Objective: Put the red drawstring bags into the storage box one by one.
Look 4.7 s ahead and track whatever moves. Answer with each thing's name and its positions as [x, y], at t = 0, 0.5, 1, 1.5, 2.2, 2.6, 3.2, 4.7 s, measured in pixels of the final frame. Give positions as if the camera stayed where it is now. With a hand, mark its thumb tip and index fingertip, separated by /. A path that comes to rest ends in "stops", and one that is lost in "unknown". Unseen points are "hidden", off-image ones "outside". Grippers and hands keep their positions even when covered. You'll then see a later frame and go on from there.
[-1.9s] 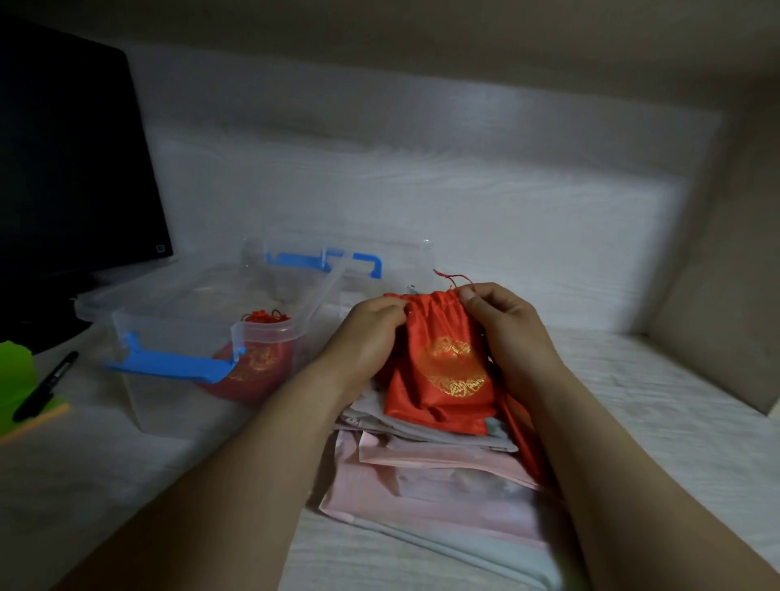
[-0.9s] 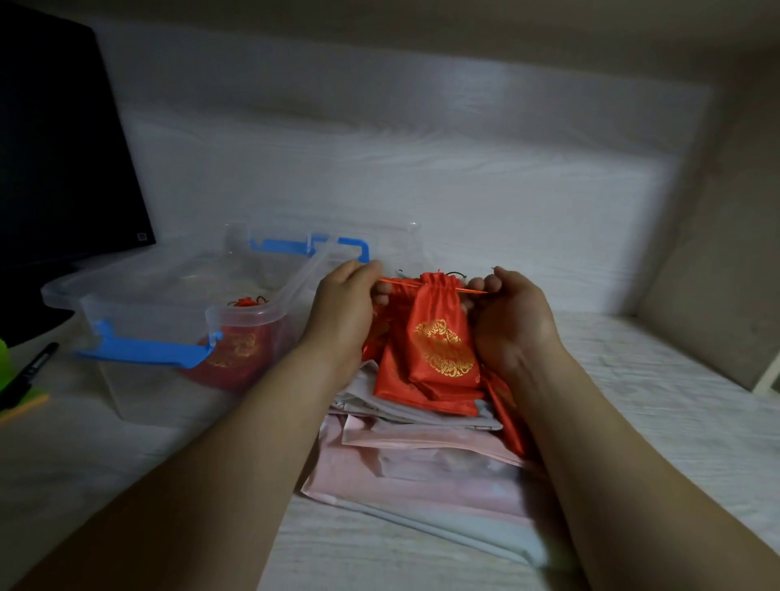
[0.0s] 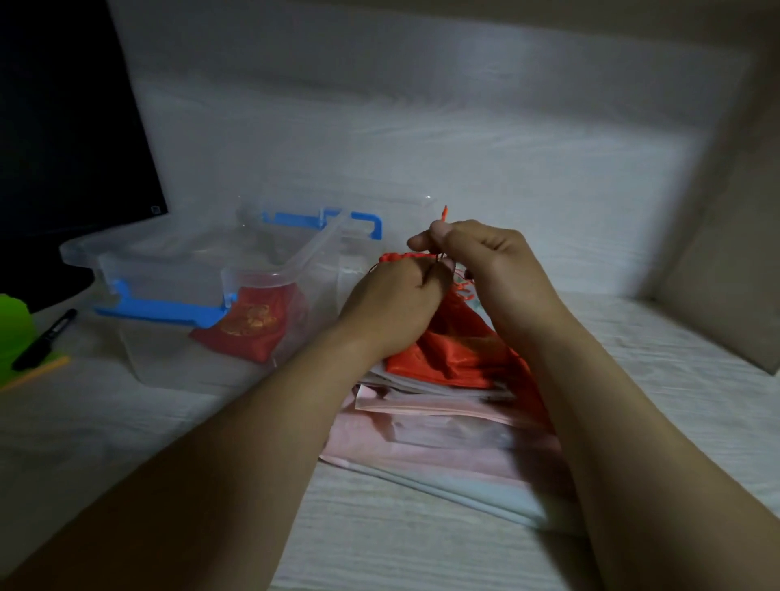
red drawstring bag with gold emblem: [451, 341] [440, 339] [435, 332] [438, 337] [440, 346] [439, 342] [438, 345] [448, 344]
left hand: [446, 254]/[435, 295] [417, 247]/[424, 284] [407, 258]/[414, 277] [391, 249]/[401, 264] [426, 274]/[428, 260] [415, 273]/[419, 278] [427, 287]/[427, 297] [421, 292]/[419, 296]
right hand: [440, 227]/[417, 242] [424, 277]/[425, 283] [429, 266]/[428, 269] [433, 276]/[430, 282] [429, 278]/[427, 294] [432, 275]/[431, 293] [432, 279]/[437, 289] [427, 277]/[441, 287]

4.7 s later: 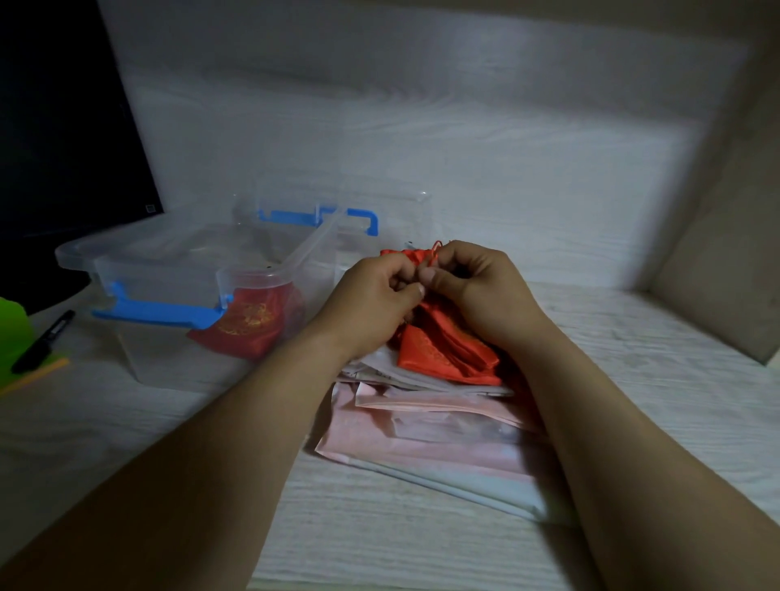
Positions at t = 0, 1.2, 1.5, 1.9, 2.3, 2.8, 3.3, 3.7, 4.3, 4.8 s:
red drawstring bag with gold emblem: [445, 339] [441, 329] [437, 307] [437, 301] [437, 196] [192, 356] stops
red drawstring bag with gold emblem: hidden hidden hidden hidden [449, 328] [449, 328] [452, 328] [458, 317] [420, 319] [414, 311]
left hand: [417, 288]/[416, 292] [440, 282]/[431, 295] [425, 274]/[420, 289] [425, 267]/[419, 283] [391, 235]/[404, 248] [378, 246]/[390, 257] [441, 291]/[416, 309] [439, 292]/[430, 306] [404, 279]/[414, 278] [404, 278]/[414, 273]
right hand: [423, 273]/[437, 284] [454, 241]/[459, 261] [443, 244]/[466, 282] [439, 243]/[450, 283] [448, 187]/[442, 203] [361, 172]/[356, 207] [457, 285]/[468, 311] [451, 272]/[475, 285] [434, 292]/[432, 285] [445, 267]/[423, 276]

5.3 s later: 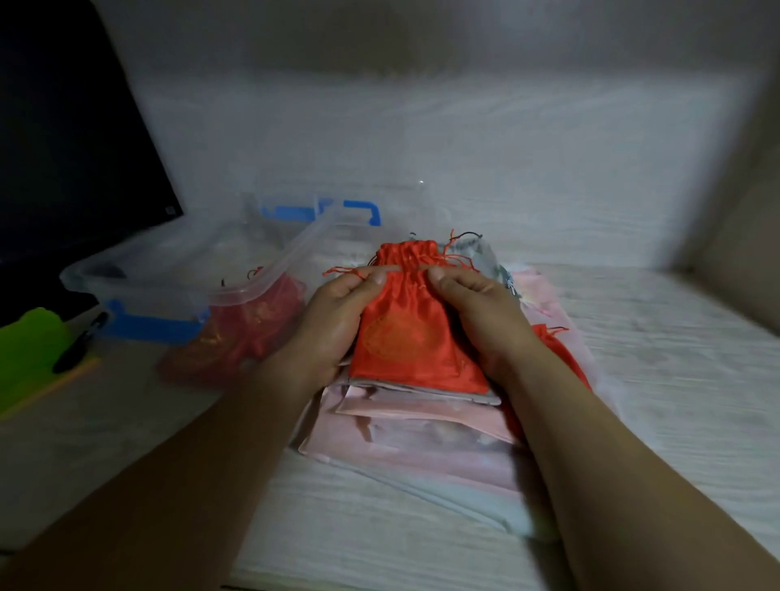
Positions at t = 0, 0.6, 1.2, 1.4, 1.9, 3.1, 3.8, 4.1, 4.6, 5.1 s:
red drawstring bag with gold emblem: [406, 331] [408, 320] [425, 349] [434, 377] [440, 360] [443, 365] [436, 390] [417, 362] [410, 387] [407, 391]
left hand: [384, 276]/[400, 272] [351, 265]/[380, 276] [367, 251]/[391, 267] [402, 270]/[414, 295] [394, 273]/[391, 294] [369, 250]/[397, 287] [371, 237]/[408, 264] [356, 239]/[378, 280] [376, 245]/[402, 257] [386, 251]/[408, 255]
right hand: [425, 277]/[416, 284] [448, 263]/[441, 274] [448, 251]/[446, 267] [429, 260]/[424, 262] [393, 280]/[410, 300] [426, 297]/[427, 315] [393, 303]/[405, 321] [430, 288]/[428, 298] [395, 294]/[396, 318] [381, 304]/[390, 327]

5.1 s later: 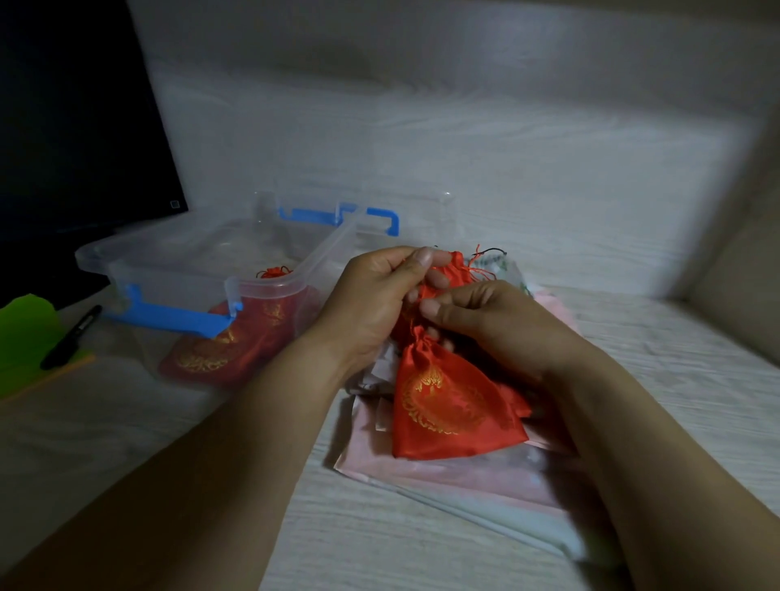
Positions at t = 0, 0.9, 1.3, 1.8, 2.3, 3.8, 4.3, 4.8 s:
red drawstring bag with gold emblem: [448, 402] [443, 386] [442, 380] [447, 379] [449, 383] [452, 376] [454, 385] [447, 359]
left hand: [425, 258]/[446, 263] [438, 303]/[460, 288] [420, 271]/[422, 295] [436, 273]/[433, 287] [435, 278]/[443, 290] [431, 301]/[427, 318] [434, 295]/[425, 313] [431, 274]/[415, 315]
right hand: [420, 310]/[425, 336] [444, 295]/[452, 318] [448, 294]/[455, 316] [440, 292]/[452, 312] [432, 301]/[444, 329] [440, 290]/[440, 301] [450, 291]/[448, 294] [449, 291]/[455, 299]

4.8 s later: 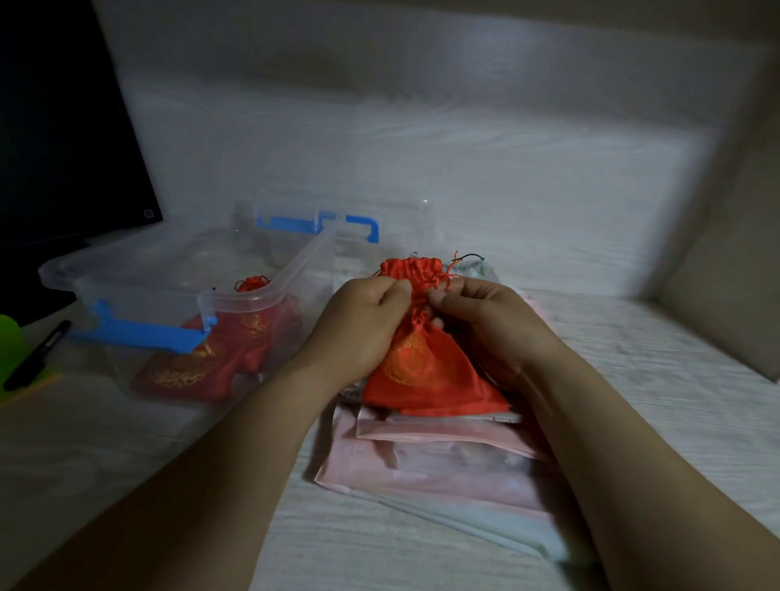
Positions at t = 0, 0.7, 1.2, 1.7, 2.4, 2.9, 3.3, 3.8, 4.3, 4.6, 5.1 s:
red drawstring bag with gold emblem: [427, 366] [456, 383] [452, 382] [453, 386] [461, 385] [452, 385] [455, 384] [425, 359] [434, 259] [267, 181] [260, 235]
left hand: [409, 282]/[394, 323] [420, 308]/[412, 315] [418, 310]/[415, 315] [420, 314]/[411, 316] [420, 310]/[415, 316] [415, 315]/[407, 313] [419, 306]/[407, 314] [415, 260]/[420, 311] [411, 176]/[394, 194] [224, 154]/[218, 136] [301, 160]/[292, 143]
right hand: [428, 298]/[433, 306] [426, 304]/[425, 299] [424, 299]/[427, 308] [427, 298]/[429, 313] [426, 302]/[426, 306] [417, 303]/[413, 305] [425, 289]/[422, 294] [462, 264]/[456, 276] [429, 229]/[427, 231] [289, 175]/[289, 177] [451, 250]/[455, 235]

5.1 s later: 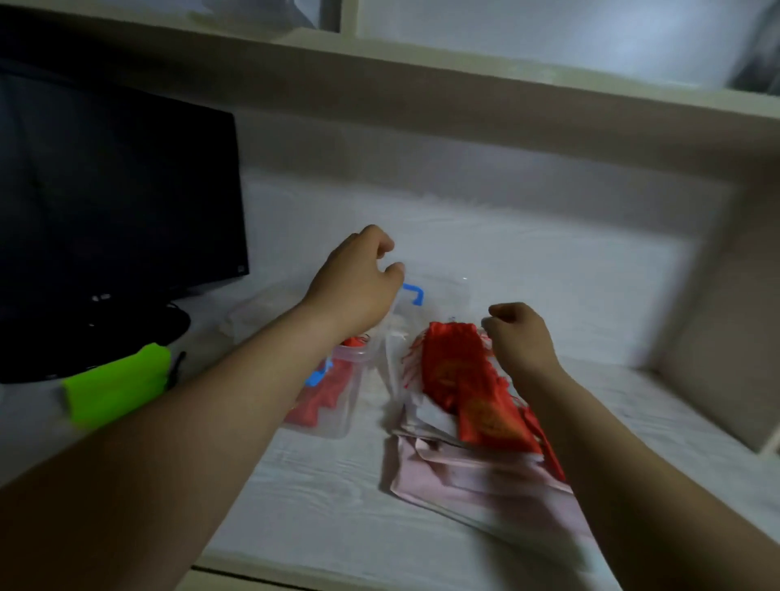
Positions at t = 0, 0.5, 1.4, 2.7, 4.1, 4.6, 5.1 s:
red drawstring bag with gold emblem: [353, 303] [342, 338] stops
red drawstring bag with gold emblem: [492, 414] [509, 424] [507, 412] [518, 417] [530, 445] [527, 463] [521, 462]
left hand: [397, 261]/[389, 247] [478, 391]/[459, 404] [440, 351]/[446, 365] [471, 375]/[493, 377] [446, 337]/[460, 348] [460, 333]/[476, 340] [459, 333]/[474, 335]
right hand: [489, 323]/[491, 310] [504, 412]/[504, 414] [483, 358]/[477, 365] [485, 354]/[486, 355] [475, 369]/[477, 380] [466, 393]/[461, 393] [470, 388]/[458, 383]

